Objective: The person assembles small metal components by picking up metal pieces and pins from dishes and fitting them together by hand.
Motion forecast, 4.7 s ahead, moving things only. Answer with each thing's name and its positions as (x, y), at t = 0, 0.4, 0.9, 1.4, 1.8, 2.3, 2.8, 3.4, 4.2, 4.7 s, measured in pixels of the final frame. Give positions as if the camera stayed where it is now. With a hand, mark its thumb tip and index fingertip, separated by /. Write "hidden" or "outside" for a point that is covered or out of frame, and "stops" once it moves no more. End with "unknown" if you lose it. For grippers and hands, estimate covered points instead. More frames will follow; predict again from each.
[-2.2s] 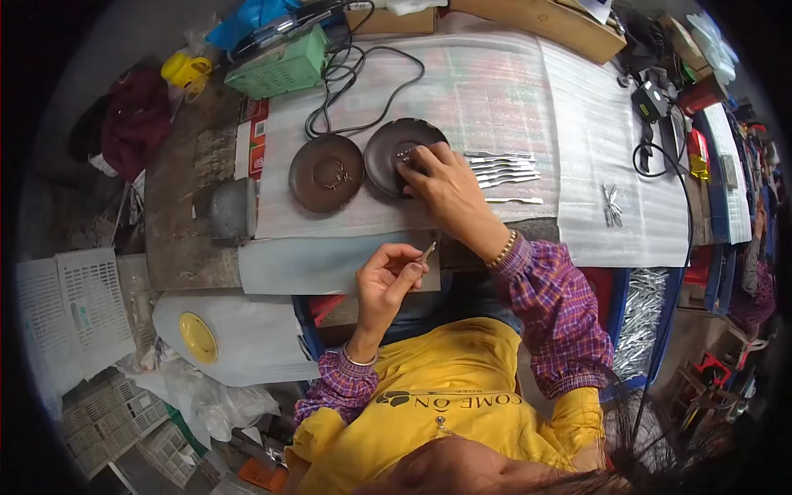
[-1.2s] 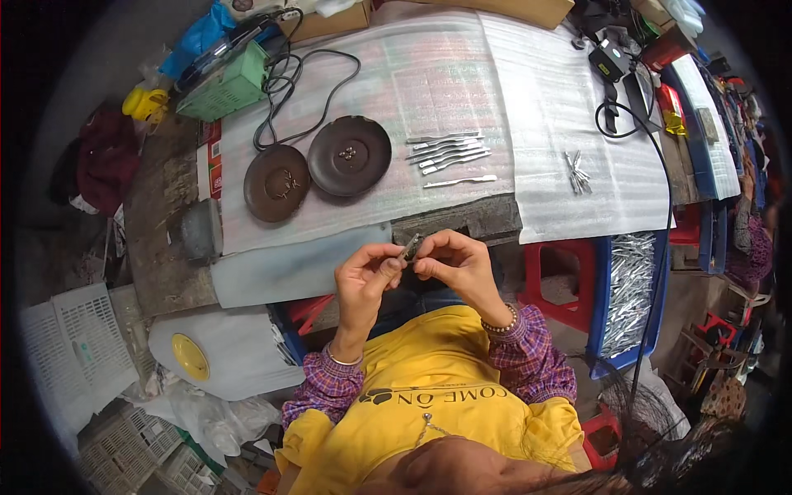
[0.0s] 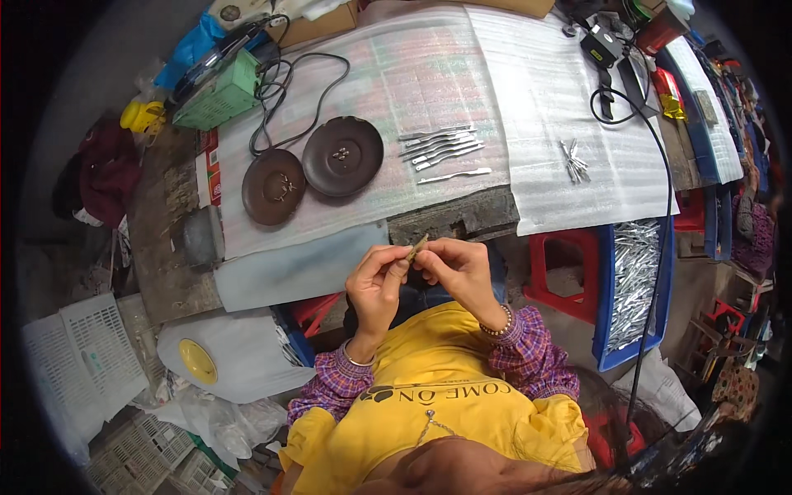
slim silver metal clip: (417, 247) (417, 252) (309, 264) (380, 236) (411, 261) (403, 264) (203, 251) (422, 258) (436, 260) (631, 259)
right hand: (421, 258)/(418, 253) (423, 249)/(427, 238) (447, 231)/(448, 232) (442, 239)/(441, 232) (422, 261)/(417, 255) (424, 266)/(417, 260) (408, 281)/(397, 278) (440, 258)/(432, 251) (456, 245)/(443, 250) (642, 256)/(635, 248)

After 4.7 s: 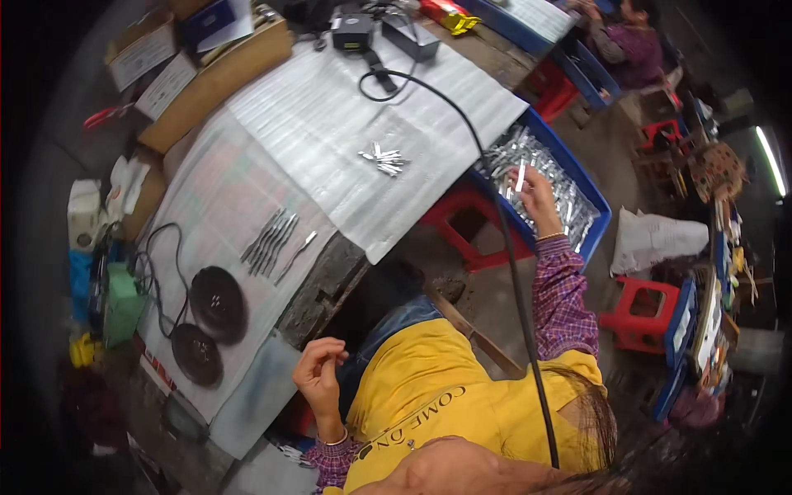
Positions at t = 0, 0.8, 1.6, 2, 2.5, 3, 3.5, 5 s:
slim silver metal clip: (282, 246) (282, 246) (279, 274) (321, 348) (329, 355) (329, 346) (330, 334) (328, 337)
left hand: (331, 350)/(337, 348) (333, 350)/(337, 343) (227, 370)/(209, 358) (229, 371)/(210, 358) (228, 373)/(213, 364) (222, 379)/(215, 375) (260, 372)/(254, 369) (335, 341)/(315, 329)
right hand: (527, 167)/(516, 166) (302, 251)/(280, 237) (307, 261)/(299, 257) (340, 340)/(326, 338) (345, 348)/(334, 350) (345, 342)/(337, 344) (351, 323)/(352, 317) (348, 337)/(340, 331)

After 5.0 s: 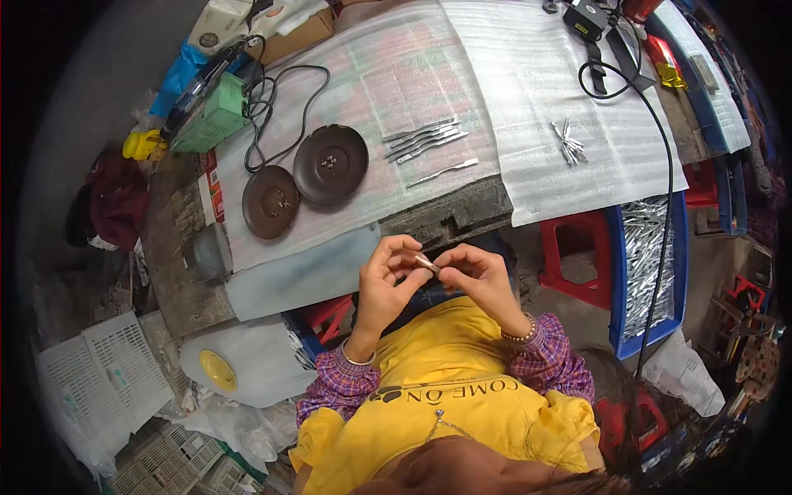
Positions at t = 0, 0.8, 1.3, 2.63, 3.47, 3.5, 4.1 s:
left hand: (426, 270)/(416, 247) (427, 282)/(423, 271) stops

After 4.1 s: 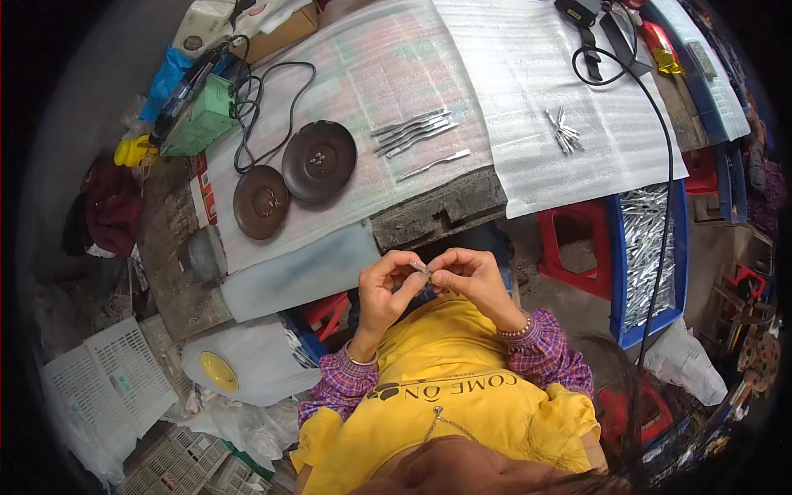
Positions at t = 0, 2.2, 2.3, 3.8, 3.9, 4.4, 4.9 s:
slim silver metal clip: (422, 270) (378, 266) (382, 266) (395, 245) (403, 247) (410, 249) (411, 252)
left hand: (421, 274)/(419, 266) (379, 267)/(379, 261) (378, 269)/(378, 261) (385, 260)/(385, 249) (391, 261)/(392, 250) (399, 263)/(401, 252) (401, 263)/(405, 255)
right hand: (434, 275)/(429, 270) (456, 242)/(429, 229) (452, 237)/(422, 223) (411, 249)/(411, 239) (411, 259)/(412, 249) stops

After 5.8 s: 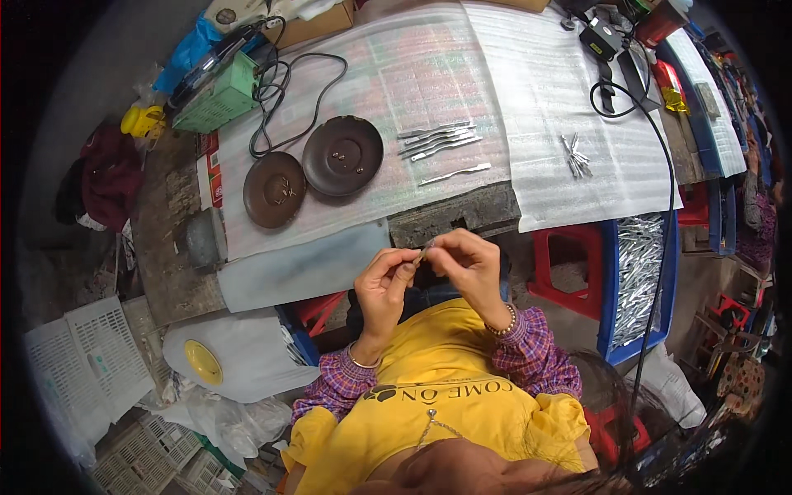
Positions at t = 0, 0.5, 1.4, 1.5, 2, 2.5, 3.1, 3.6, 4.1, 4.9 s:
slim silver metal clip: (422, 254) (423, 252) (427, 255) (424, 256) (425, 254) (425, 256) (385, 265) (357, 242) (311, 266) (389, 242)
left hand: (412, 263)/(416, 256) (411, 263)/(412, 256) (415, 266)/(419, 260) (413, 266)/(416, 260) (414, 267)/(415, 259) (413, 267)/(416, 261) (368, 268)/(371, 264) (342, 250)/(343, 244) (301, 276)/(302, 269) (374, 251)/(377, 243)
right hand: (431, 253)/(432, 247) (437, 253)/(438, 242) (497, 238)/(488, 242) (517, 224)/(501, 247) (517, 221)/(505, 253) (512, 224)/(498, 255) (469, 273)/(474, 255) (432, 288)/(419, 286) (428, 288)/(416, 287) (427, 281)/(416, 275)

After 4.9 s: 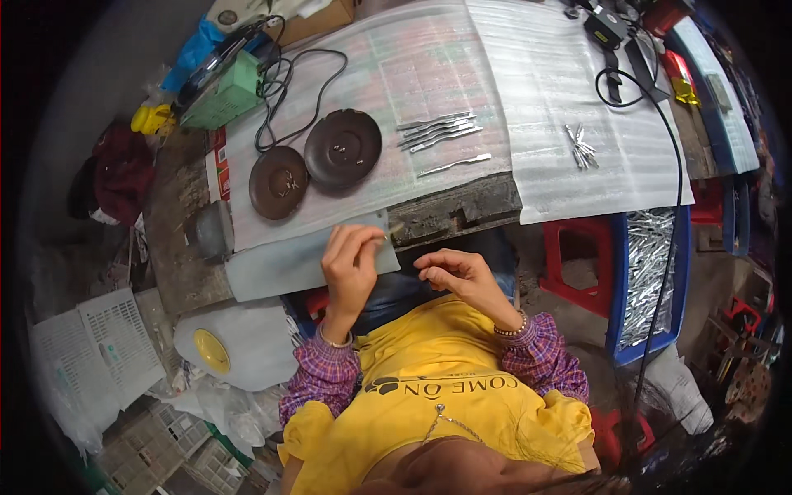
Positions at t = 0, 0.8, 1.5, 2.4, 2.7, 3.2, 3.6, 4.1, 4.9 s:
slim silver metal clip: (389, 233) (414, 264) (198, 256) (410, 256) (434, 261) (446, 260) (441, 270) (632, 255) hidden
left hand: (374, 242)/(376, 234) (392, 267)/(402, 259) (169, 259)/(173, 254) (380, 256)/(393, 253) (415, 273)/(421, 263) (434, 278)/(437, 272) (430, 275)/(434, 268) (432, 275)/(436, 273) (432, 280)/(440, 274)
right hand: (428, 273)/(417, 267) (438, 266)/(431, 262) (431, 281)/(415, 279) (440, 262)/(431, 252) (446, 261)/(440, 254) (445, 266)/(447, 263) (453, 256)/(446, 259) (642, 259)/(639, 246) (484, 184)/(476, 160)

